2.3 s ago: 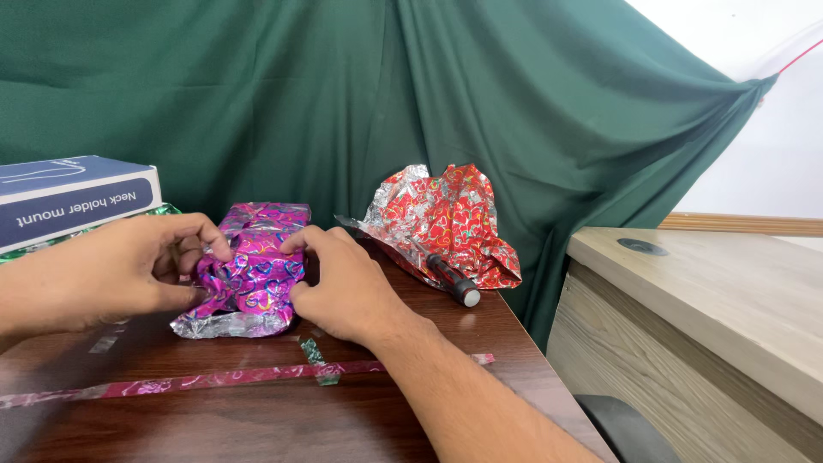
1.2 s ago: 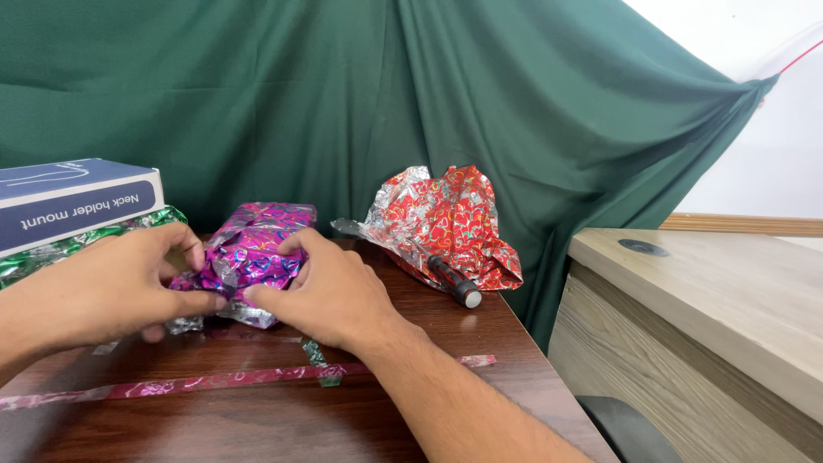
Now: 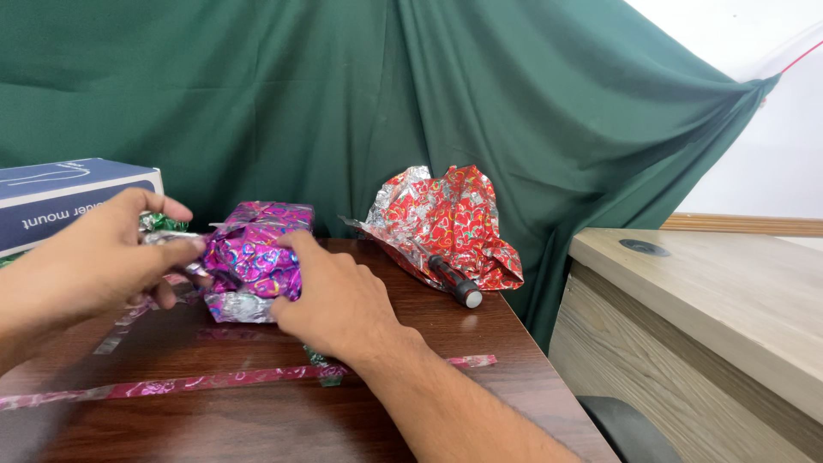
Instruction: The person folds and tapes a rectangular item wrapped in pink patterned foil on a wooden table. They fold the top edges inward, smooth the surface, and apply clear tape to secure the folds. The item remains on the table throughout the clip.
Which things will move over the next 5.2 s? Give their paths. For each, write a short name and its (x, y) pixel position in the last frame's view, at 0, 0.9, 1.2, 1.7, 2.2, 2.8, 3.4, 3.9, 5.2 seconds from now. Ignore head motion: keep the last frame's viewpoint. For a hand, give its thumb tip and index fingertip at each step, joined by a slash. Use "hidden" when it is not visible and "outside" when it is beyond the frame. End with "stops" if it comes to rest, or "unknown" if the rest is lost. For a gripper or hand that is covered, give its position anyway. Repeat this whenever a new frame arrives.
left hand: (199, 249)/(187, 226) (182, 288)/(184, 275) (212, 301)/(218, 275) (226, 341)/(238, 305) (197, 253)/(174, 258) (256, 261)/(211, 273) (221, 231)/(197, 296) (230, 295)/(192, 300) (218, 268)/(181, 278)
right hand: (280, 305)/(286, 243) (278, 305)/(268, 293) (275, 321)/(268, 310) (261, 302)/(251, 277) (288, 242)/(295, 228) (274, 290)/(329, 269) (250, 290)/(332, 247) (261, 313)/(325, 256) (293, 259)/(279, 260)

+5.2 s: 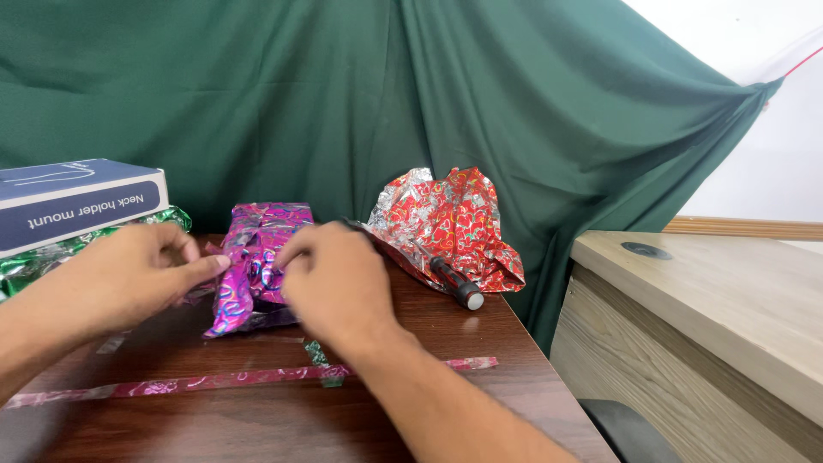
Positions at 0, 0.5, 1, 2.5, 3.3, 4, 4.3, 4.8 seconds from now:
box wrapped in pink patterned foil: (264, 257) (266, 260) (265, 252) (275, 249) (266, 244) (248, 239) (231, 241) (214, 233)
left hand: (223, 267)/(186, 277) (248, 265)/(198, 291) (229, 229)/(209, 278) (234, 239)/(251, 261) (234, 255)/(231, 270) (216, 214)/(205, 245) (199, 223)/(201, 229) (163, 200)/(161, 199)
right hand: (298, 259)/(284, 260) (305, 255)/(321, 265) (280, 251)/(312, 253) (295, 245)/(295, 252) (288, 249)/(299, 251) (246, 263)/(287, 238) (254, 282)/(236, 249) (267, 233)/(284, 206)

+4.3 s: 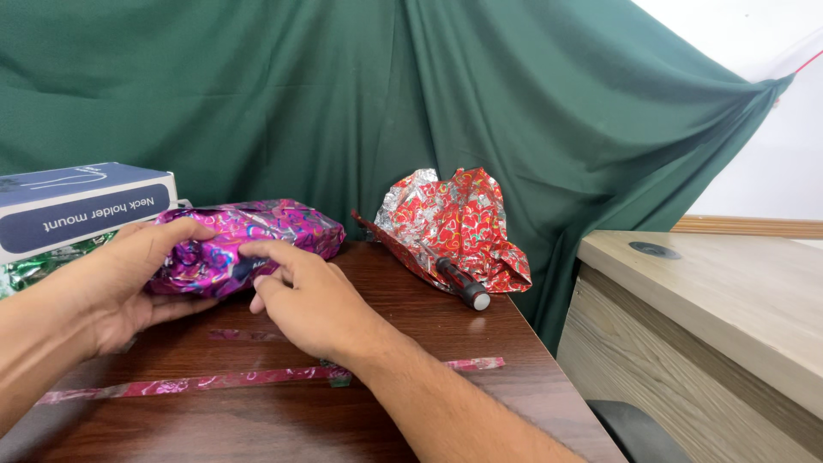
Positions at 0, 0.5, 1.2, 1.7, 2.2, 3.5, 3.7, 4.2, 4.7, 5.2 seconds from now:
box wrapped in pink patterned foil: (240, 243) (224, 236) (267, 278) (264, 285) (251, 276) (261, 230) (260, 229) (256, 233) stops
left hand: (209, 226)/(212, 232) (175, 203)/(173, 202) (257, 186)/(268, 214) (251, 201)/(285, 229) (229, 178)/(263, 200) (216, 99)/(243, 102) (211, 71)/(244, 98) (103, 39)/(179, 47) (197, 87)/(202, 82) (201, 116)/(238, 108)
right hand: (263, 283)/(245, 251) (275, 235)/(292, 208) (336, 202)/(314, 230) (332, 194)/(314, 221) (305, 166)/(306, 191) (292, 100)/(282, 113) (294, 97)/(279, 113) (290, 116)/(286, 134) (294, 118)/(282, 138) (293, 123)/(282, 137)

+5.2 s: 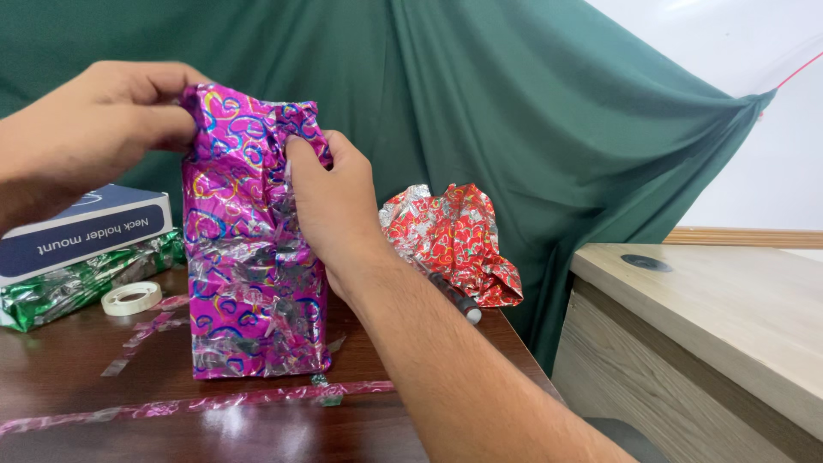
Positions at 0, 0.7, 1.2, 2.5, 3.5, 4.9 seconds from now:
left hand: (201, 132)/(236, 124) (157, 123)/(213, 75) (138, 10)/outside (231, 127)/(239, 126) (250, 148)/(268, 163) (236, 144)/(257, 160)
right hand: (291, 139)/(280, 152) (289, 146)/(278, 156) (288, 145)/(278, 156) (258, 139)/(260, 156) (306, 129)/(274, 147) (272, 149)/(275, 158)

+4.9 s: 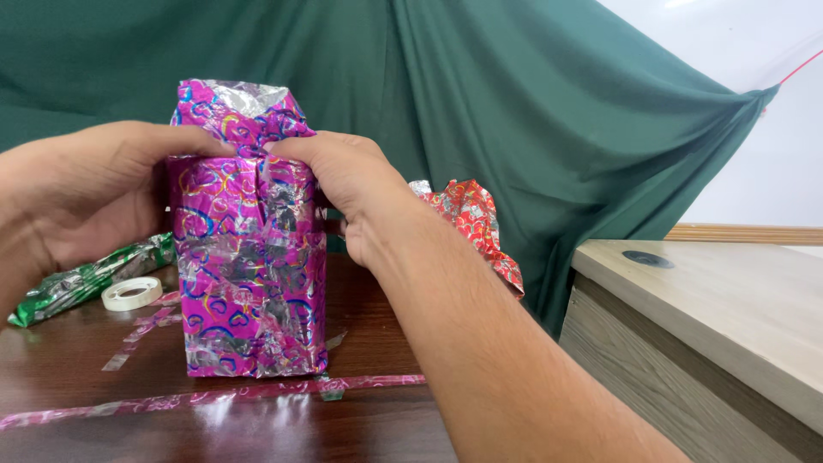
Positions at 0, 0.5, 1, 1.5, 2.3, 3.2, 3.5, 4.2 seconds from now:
left hand: (236, 143)/(257, 159) (226, 142)/(229, 159) (219, 145)/(223, 163) (208, 139)/(209, 156) (202, 128)/(229, 125) (166, 66)/(214, 110) (225, 147)/(252, 162) (169, 116)/(223, 143)
right hand: (272, 148)/(275, 157) (306, 133)/(300, 148) (283, 139)/(339, 127) (282, 139)/(302, 155) (284, 137)/(257, 162) (276, 158)/(275, 156) stops

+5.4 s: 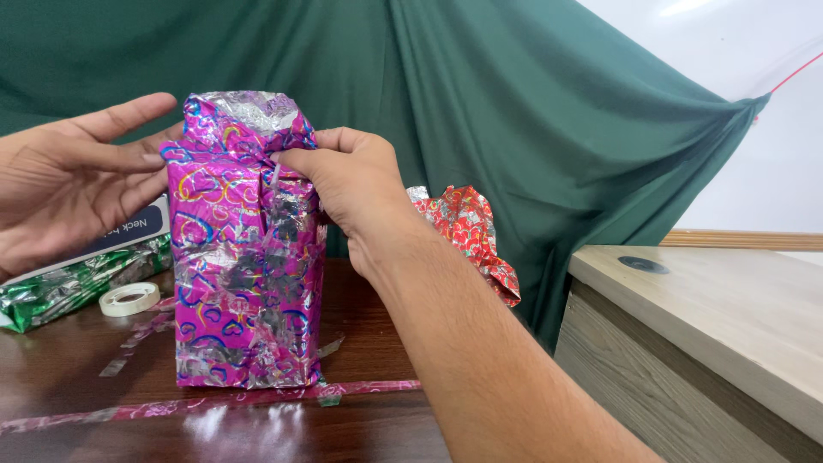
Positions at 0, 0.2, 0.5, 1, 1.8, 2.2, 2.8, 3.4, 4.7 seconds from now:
left hand: (148, 150)/(175, 103) (107, 83)/(172, 111) (199, 148)/(217, 119) (207, 157)/(219, 113) (257, 204)/(250, 151) (284, 211)/(241, 165) (242, 167)/(238, 156) (239, 179)/(230, 150) (221, 187)/(231, 155)
right hand: (280, 154)/(287, 148) (281, 153)/(288, 147) (275, 155)/(284, 152) (268, 160)/(262, 132) (281, 148)/(291, 148) (285, 139)/(286, 139) (280, 143)/(280, 125) (283, 161)/(277, 147) (280, 178)/(269, 131)

